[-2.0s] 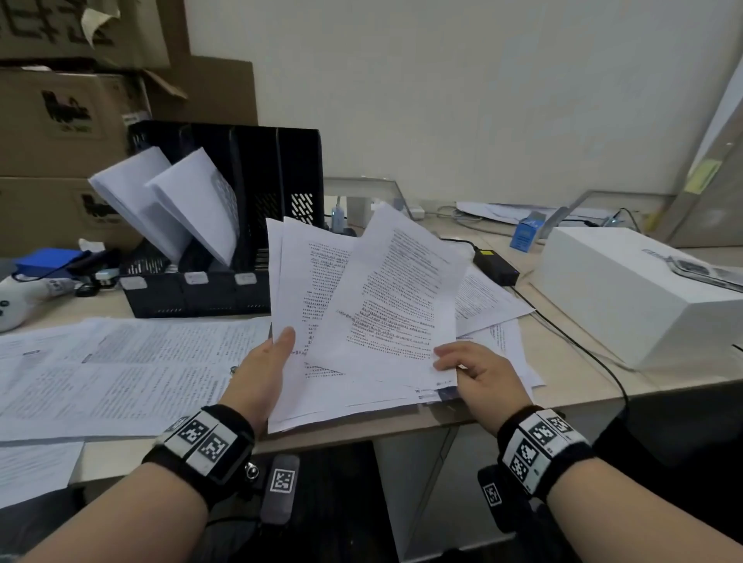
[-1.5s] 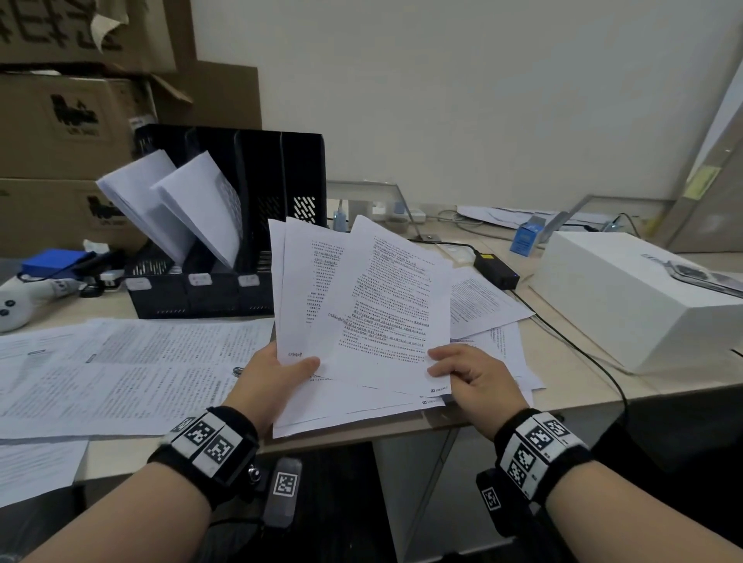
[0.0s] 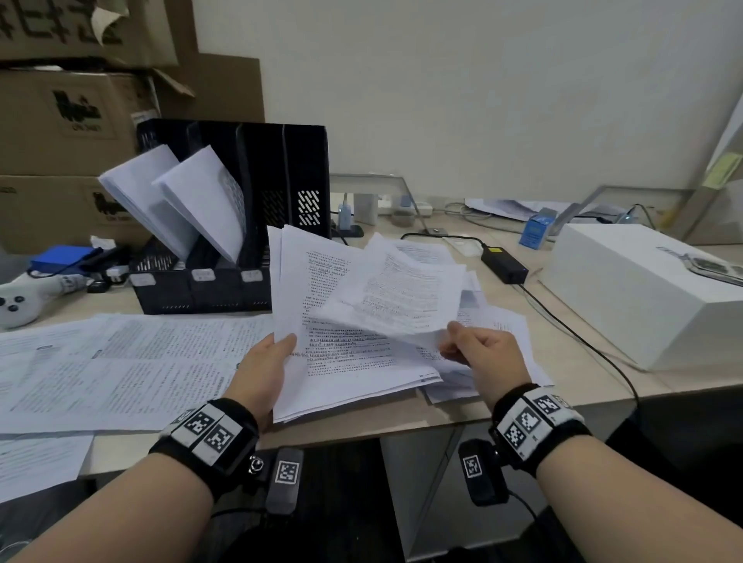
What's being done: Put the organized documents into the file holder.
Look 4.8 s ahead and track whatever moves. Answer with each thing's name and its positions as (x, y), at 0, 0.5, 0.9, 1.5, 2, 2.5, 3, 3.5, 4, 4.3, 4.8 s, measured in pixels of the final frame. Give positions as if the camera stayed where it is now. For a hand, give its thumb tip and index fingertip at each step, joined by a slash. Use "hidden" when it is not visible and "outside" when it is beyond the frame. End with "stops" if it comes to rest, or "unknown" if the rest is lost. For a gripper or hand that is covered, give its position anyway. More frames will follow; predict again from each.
thick stack of printed pages: (337, 325) (346, 325) (335, 315) (343, 319) (337, 331) (335, 323) (313, 315) (312, 320) (309, 325) (315, 326) (316, 326)
printed sheet: (395, 293) (357, 313) hidden hidden hidden hidden hidden hidden hidden hidden hidden
printed sheet: (427, 252) (427, 252) (427, 252) (393, 264) (346, 266) (327, 321) hidden hidden hidden hidden hidden
printed sheet: hidden (426, 322) (426, 322) (426, 322) (426, 322) (426, 322) (435, 321) (410, 282) (306, 316) (311, 319) hidden
printed sheet: hidden hidden hidden hidden hidden (400, 365) (400, 365) (400, 365) (400, 365) (400, 365) (440, 351)
left hand: (292, 335)/(308, 331) (314, 354)/(313, 340) (302, 355)/(316, 333) (303, 355)/(316, 333) (297, 345)/(313, 335) (303, 359)/(312, 333) (279, 364)/(289, 336) (263, 363)/(277, 333) (277, 338)/(276, 328) (267, 360)/(277, 336) (263, 357)/(276, 335)
right hand: (451, 323)/(441, 341) (433, 342)/(428, 366) (434, 273)/(429, 280) (425, 298)/(427, 297) (398, 347)/(375, 331) (398, 396)/(379, 391) (474, 367)/(452, 361) (441, 310)/(428, 293) (345, 384)/(324, 365) (380, 346)/(379, 330) (413, 367)/(427, 342)

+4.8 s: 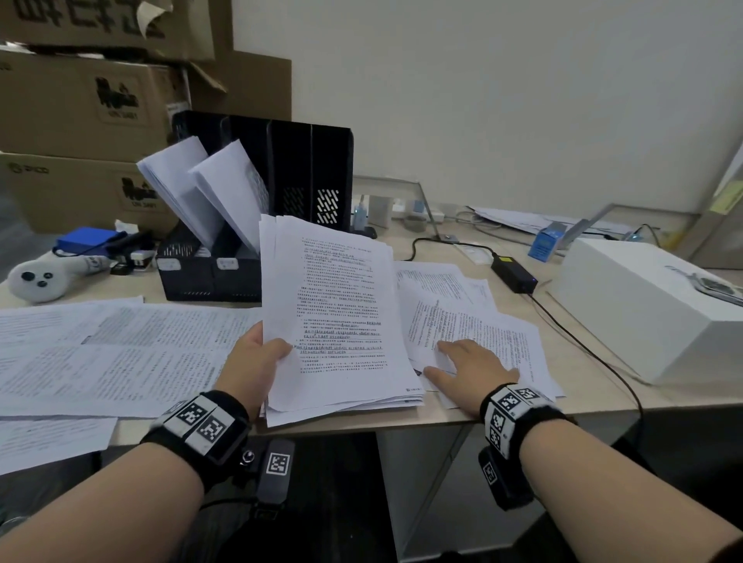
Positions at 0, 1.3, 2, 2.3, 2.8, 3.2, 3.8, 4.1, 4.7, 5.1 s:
thick stack of printed pages: (337, 319) (341, 323) (340, 324) (339, 327) (332, 332) (328, 331) (339, 328) (338, 328) (337, 329) (338, 335)
printed sheet: (476, 342) (495, 336) (471, 337) (421, 294) (415, 327) (374, 334) hidden hidden hidden hidden
printed sheet: hidden hidden hidden (544, 365) (544, 365) (544, 365) (525, 357) (517, 347) (480, 265) (359, 310)
left hand: (286, 346)/(298, 325) (286, 349)/(302, 332) (287, 348)/(301, 331) (282, 342)/(295, 338) (281, 332)/(294, 332) (288, 320)/(299, 321) (297, 347)/(303, 334) (295, 347)/(304, 332) (287, 341)/(299, 336) (284, 313)/(291, 316)
right hand: (427, 366)/(439, 343) (433, 363)/(447, 332) (486, 328)/(482, 343) (426, 325)/(397, 310) (426, 373)/(401, 372) (433, 392)/(414, 398) (431, 339)/(426, 314) (412, 345)/(426, 343) (436, 303)/(426, 296) (414, 373)/(399, 369)

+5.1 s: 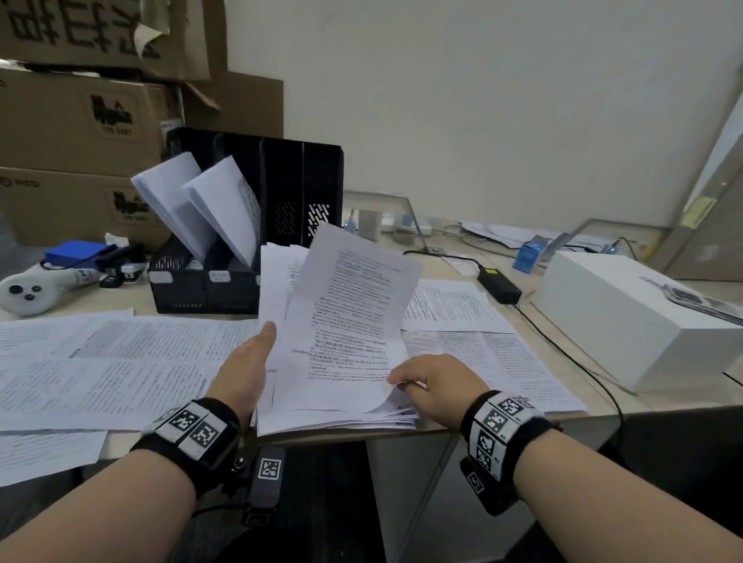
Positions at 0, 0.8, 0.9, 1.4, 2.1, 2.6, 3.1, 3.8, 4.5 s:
thick stack of printed pages: (329, 346) (331, 337) (332, 337) (332, 340) (331, 346) (338, 344) (350, 310) (393, 305) (394, 297)
printed sheet: (447, 308) (423, 293) (424, 291) (404, 262) (368, 343) (350, 328) hidden hidden hidden
left hand: (276, 325)/(283, 327) (289, 356)/(298, 338) (290, 356)/(299, 338) (286, 359)/(296, 342) (273, 324)/(286, 339) (295, 358)/(299, 348) (302, 332)/(314, 317) (341, 255)/(350, 257) (319, 288)/(323, 282)
right hand: (403, 382)/(389, 378) (424, 330)/(409, 332) (412, 333)/(399, 331) (433, 290)/(427, 274) (394, 387)/(413, 406) (389, 356)/(398, 384) (420, 324)/(433, 287) (458, 305)/(455, 299) (455, 316)/(450, 312)

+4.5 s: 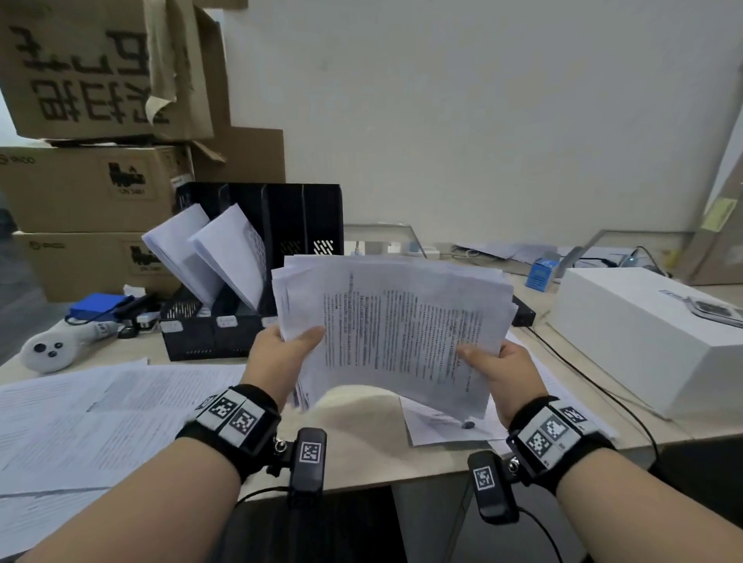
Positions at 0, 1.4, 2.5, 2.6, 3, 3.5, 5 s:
thick stack of printed pages: (395, 333) (394, 349) (296, 304) (314, 283) (345, 234) (316, 228) (276, 224)
left hand: (319, 330)/(322, 323) (318, 353)/(331, 352) (248, 342)/(257, 323) (253, 341)/(250, 311) (296, 316)/(303, 297) (294, 310)/(313, 294) (289, 300)/(281, 308)
right hand: (459, 349)/(454, 345) (445, 370)/(443, 364) (338, 322)/(339, 331) (344, 309)/(339, 314) (367, 263)/(359, 263) (345, 242)/(323, 242) (305, 233)/(292, 219)

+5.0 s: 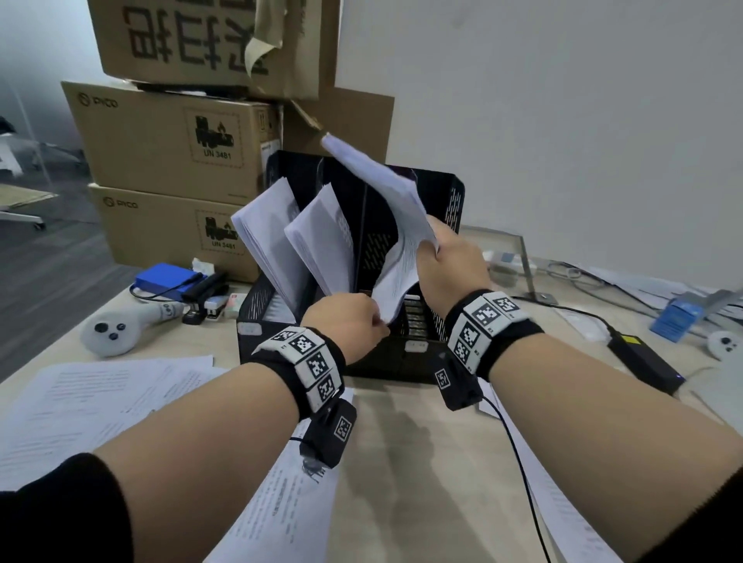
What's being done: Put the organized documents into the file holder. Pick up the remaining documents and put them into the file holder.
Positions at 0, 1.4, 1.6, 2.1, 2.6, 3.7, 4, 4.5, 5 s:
thick stack of printed pages: (401, 226) (375, 257) stops
two-column printed sheet: (273, 499) (273, 499) (200, 493) (208, 456) (178, 518) hidden hidden hidden hidden
two-column printed pages: (81, 412) (81, 412) (81, 412) (167, 451) (215, 506) (325, 421) (387, 432) (424, 431) (458, 477)
two-column printed sheet: (551, 499) (551, 499) (551, 499) (551, 499) (551, 499) (551, 499) (551, 499) (674, 525) (558, 507)
left hand: (388, 321)/(374, 327) (44, 503)/(25, 459) (26, 540)/(10, 486) outside outside (256, 546)/(274, 528) (352, 530)/(379, 503) (409, 524)/(442, 495) (497, 490)/(500, 495)
right hand: (429, 240)/(411, 218) outside/(249, 515) outside/(245, 545) (284, 514)/(257, 512) outside (439, 554)/(438, 548) outside/(579, 526) outside outside

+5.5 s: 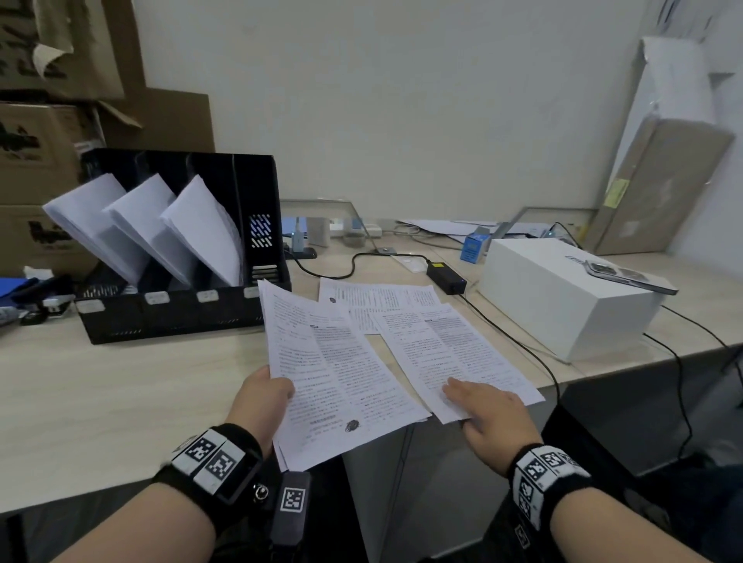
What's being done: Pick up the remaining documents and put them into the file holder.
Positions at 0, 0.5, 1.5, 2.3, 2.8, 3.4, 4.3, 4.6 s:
two-column printed pages: (331, 374) (315, 398) (287, 349) (282, 357) (282, 367) (287, 348) (313, 338) (278, 274)
two-column printed sheet: (453, 358) (325, 341) hidden hidden hidden hidden hidden hidden
two-column printed sheet: (374, 302) (374, 302) (405, 315) (423, 357) (336, 322) hidden hidden hidden
left hand: (287, 396)/(303, 367) (289, 343)/(306, 359) (254, 364)/(263, 351) (245, 374)/(255, 361) (249, 363)/(263, 362) (255, 366)/(263, 356) (272, 316)/(278, 308) (237, 275)/(243, 274)
right hand: (460, 420)/(440, 385) (356, 402)/(334, 370) (364, 355)/(374, 338) (422, 416)/(410, 384) (349, 389)/(328, 354) (321, 404)/(330, 356) (349, 340)/(346, 330) (349, 330)/(353, 324)

